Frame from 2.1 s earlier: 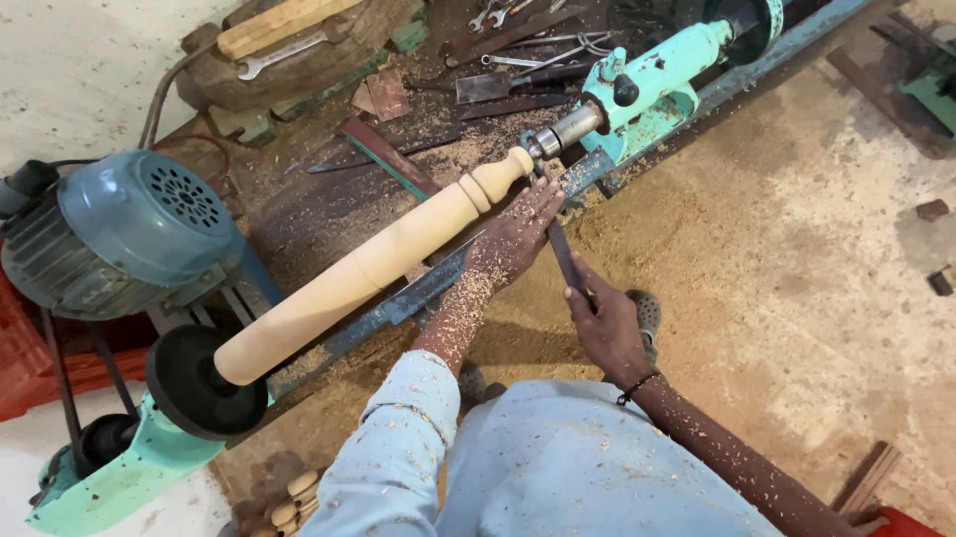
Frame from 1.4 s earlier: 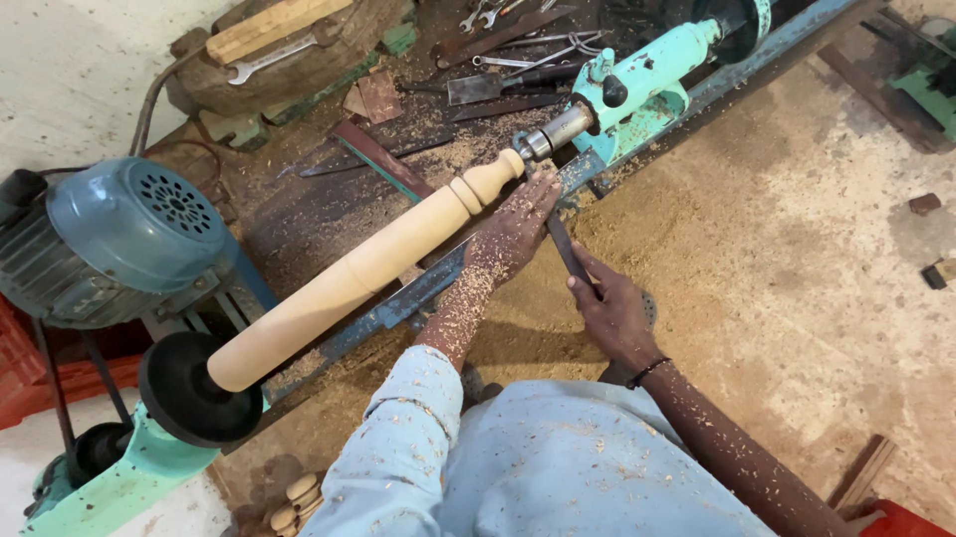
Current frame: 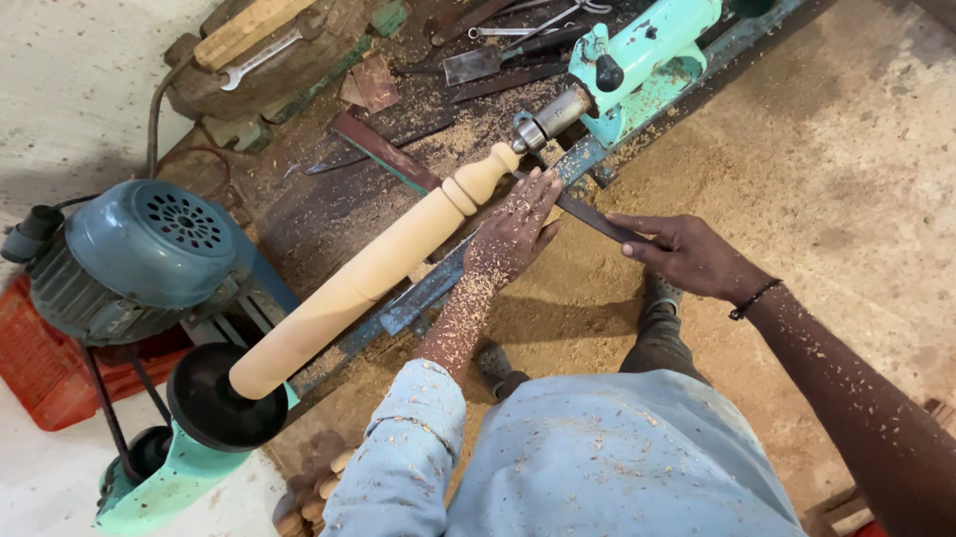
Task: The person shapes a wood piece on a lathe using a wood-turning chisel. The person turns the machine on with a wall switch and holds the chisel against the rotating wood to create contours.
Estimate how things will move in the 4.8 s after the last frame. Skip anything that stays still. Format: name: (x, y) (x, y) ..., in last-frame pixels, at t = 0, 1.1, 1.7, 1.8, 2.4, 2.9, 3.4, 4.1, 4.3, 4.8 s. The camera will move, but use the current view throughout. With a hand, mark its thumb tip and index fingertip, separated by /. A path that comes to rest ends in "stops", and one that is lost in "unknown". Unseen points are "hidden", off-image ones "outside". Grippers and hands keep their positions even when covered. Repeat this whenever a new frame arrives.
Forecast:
dark metal wood-turning chisel: (583, 212) (580, 229) (574, 231) (574, 231) (571, 233) (570, 229) (577, 229) (575, 227) (575, 224) (583, 223)
right hand: (624, 252)/(609, 218) (606, 271)/(598, 235) (597, 276)/(592, 238) (595, 275)/(592, 238) (590, 274)/(590, 238) (591, 272)/(590, 235) (596, 270)/(592, 232) (599, 267)/(592, 230) (602, 267)/(594, 231) (608, 260)/(597, 221)

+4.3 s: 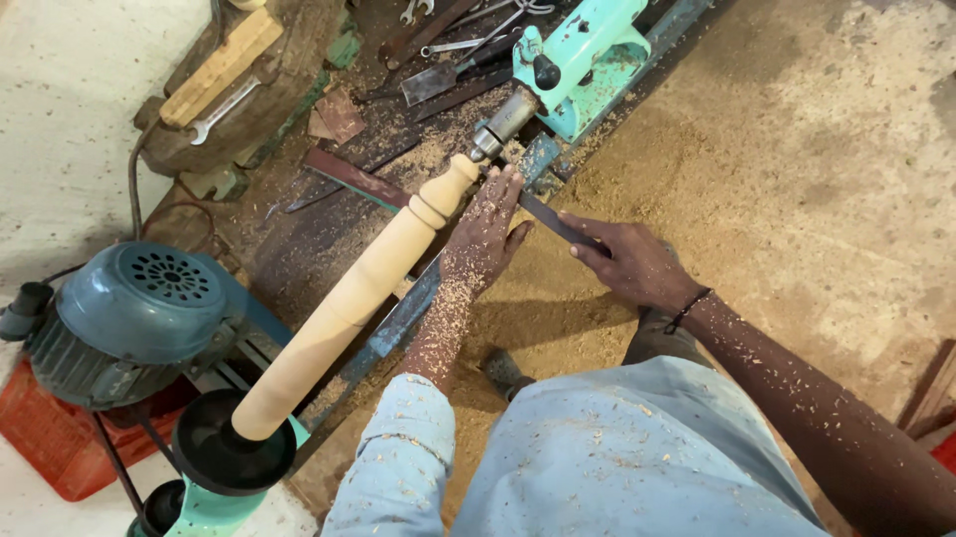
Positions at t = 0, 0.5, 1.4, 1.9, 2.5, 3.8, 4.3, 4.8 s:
dark metal wood-turning chisel: (545, 215) (552, 212) (558, 211) (557, 210) (561, 203) (533, 221) (528, 224) (526, 227)
left hand: (530, 225)/(518, 173) (533, 229)/(517, 172) (531, 226)/(518, 174) (530, 223)/(518, 174) (529, 223)/(519, 176) (522, 231)/(504, 183) (514, 235)/(499, 194) (513, 237)/(499, 194)
right hand: (576, 253)/(564, 218) (580, 245)/(565, 209) (590, 245)/(569, 207) (591, 243)/(569, 204) (595, 228)/(572, 199) (566, 259)/(554, 222) (569, 259)/(554, 226) (564, 267)/(551, 233)

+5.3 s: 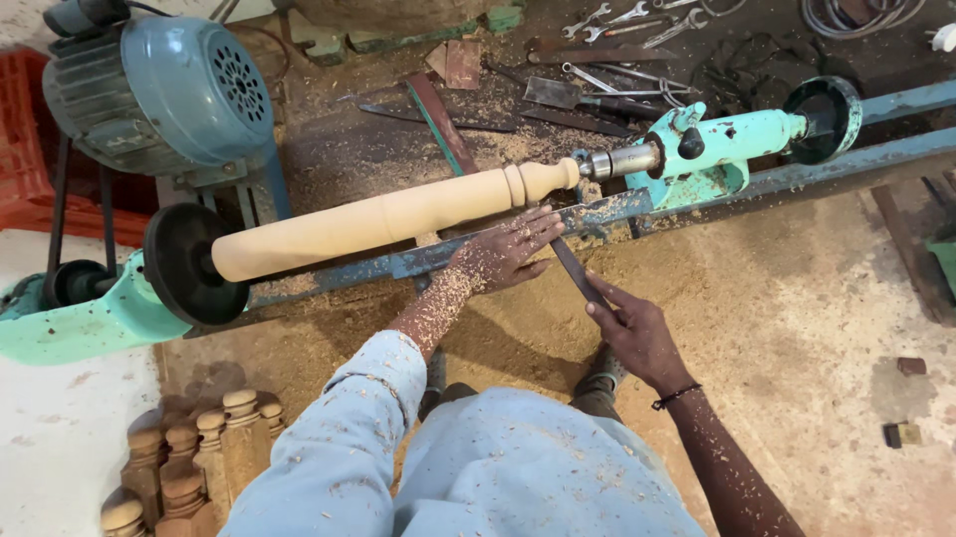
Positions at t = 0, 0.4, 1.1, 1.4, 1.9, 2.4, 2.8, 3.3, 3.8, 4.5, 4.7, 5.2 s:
right hand: (591, 309)/(591, 275) (587, 306)/(587, 272) (579, 315)/(583, 280) (589, 311)/(589, 277) (592, 307)/(592, 273) (570, 317)/(581, 285) (580, 314)/(586, 280) (570, 320)/(578, 284) (571, 318)/(578, 282) (579, 317)/(583, 281) (580, 320)/(584, 283) (568, 322)/(578, 287)

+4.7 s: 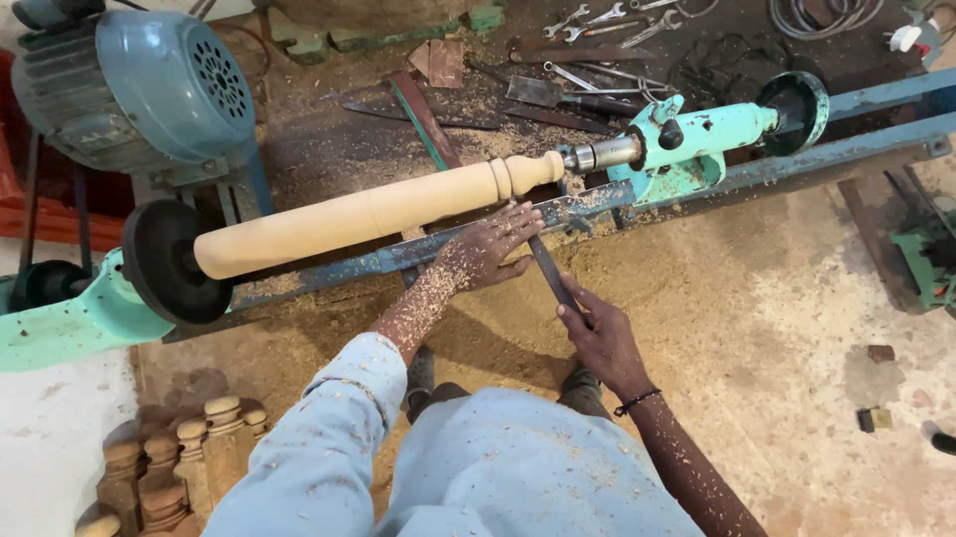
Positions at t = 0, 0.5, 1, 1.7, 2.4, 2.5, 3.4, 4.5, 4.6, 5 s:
dark metal wood-turning chisel: (547, 265) (542, 269) (540, 266) (549, 267) (557, 262) (557, 262) (565, 257) (549, 267) stops
right hand: (563, 311)/(566, 275) (551, 313)/(560, 279) (550, 314)/(558, 282) (561, 309)/(563, 274) (576, 303)/(574, 271) (577, 303)/(575, 269) (587, 294)/(579, 260) (560, 309)/(564, 276) (558, 311)/(562, 279) (551, 311)/(558, 281)

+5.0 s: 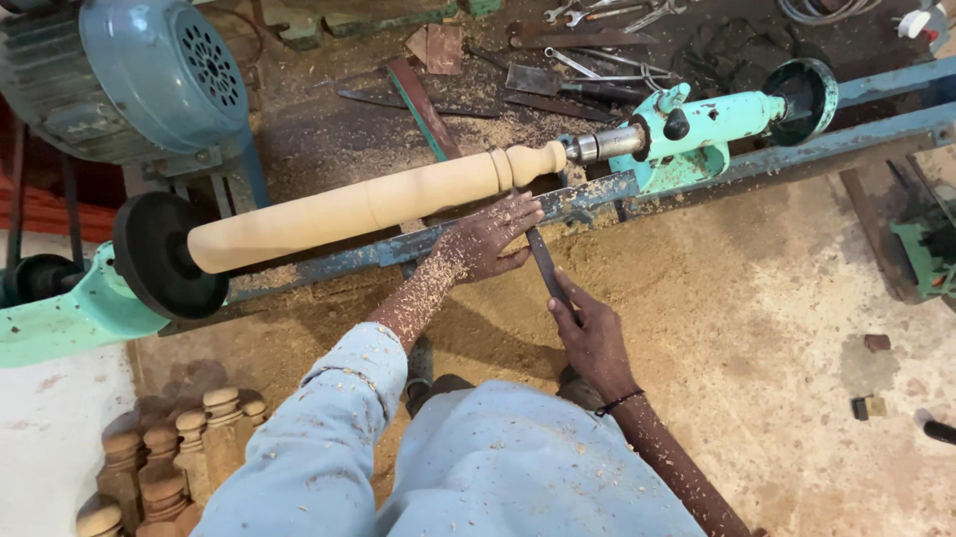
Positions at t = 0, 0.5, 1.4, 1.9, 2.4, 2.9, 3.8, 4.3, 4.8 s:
right hand: (552, 302)/(560, 271) (551, 303)/(558, 272) (575, 294)/(574, 262) (552, 303)/(559, 270) (565, 302)/(566, 266) (576, 289)/(574, 257) (556, 303)/(558, 269) (562, 297)/(562, 262) (569, 294)/(565, 260)

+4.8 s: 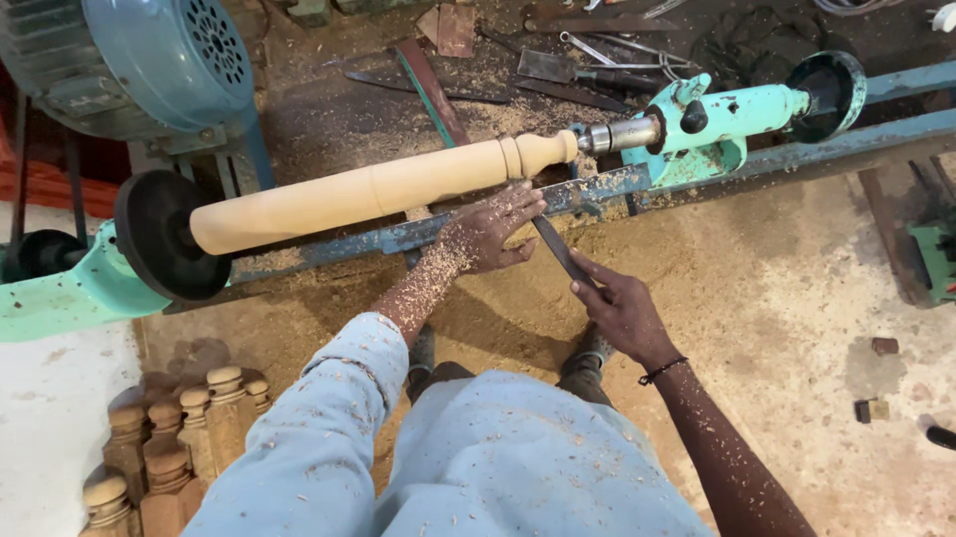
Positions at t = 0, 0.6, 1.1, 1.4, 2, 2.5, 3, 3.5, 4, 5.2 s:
dark metal wood-turning chisel: (559, 248) (547, 252) (543, 253) (547, 253) (553, 250) (552, 251) (549, 250) (547, 251) (542, 254) (562, 287)
left hand: (530, 244)/(540, 202) (527, 250)/(544, 205) (527, 248)/(545, 208) (527, 249)/(544, 204) (528, 247)/(541, 201) (524, 244)/(537, 199) (522, 247)/(535, 204) (523, 248)/(539, 205) (526, 254)/(545, 204) (511, 263)/(527, 219)
right hand: (576, 289)/(573, 253) (555, 301)/(562, 266) (550, 302)/(559, 266) (554, 299)/(562, 265) (567, 294)/(568, 256) (563, 292)/(566, 256) (562, 291)/(563, 255) (560, 296)/(563, 259) (545, 300)/(557, 264) (583, 337)/(582, 296)

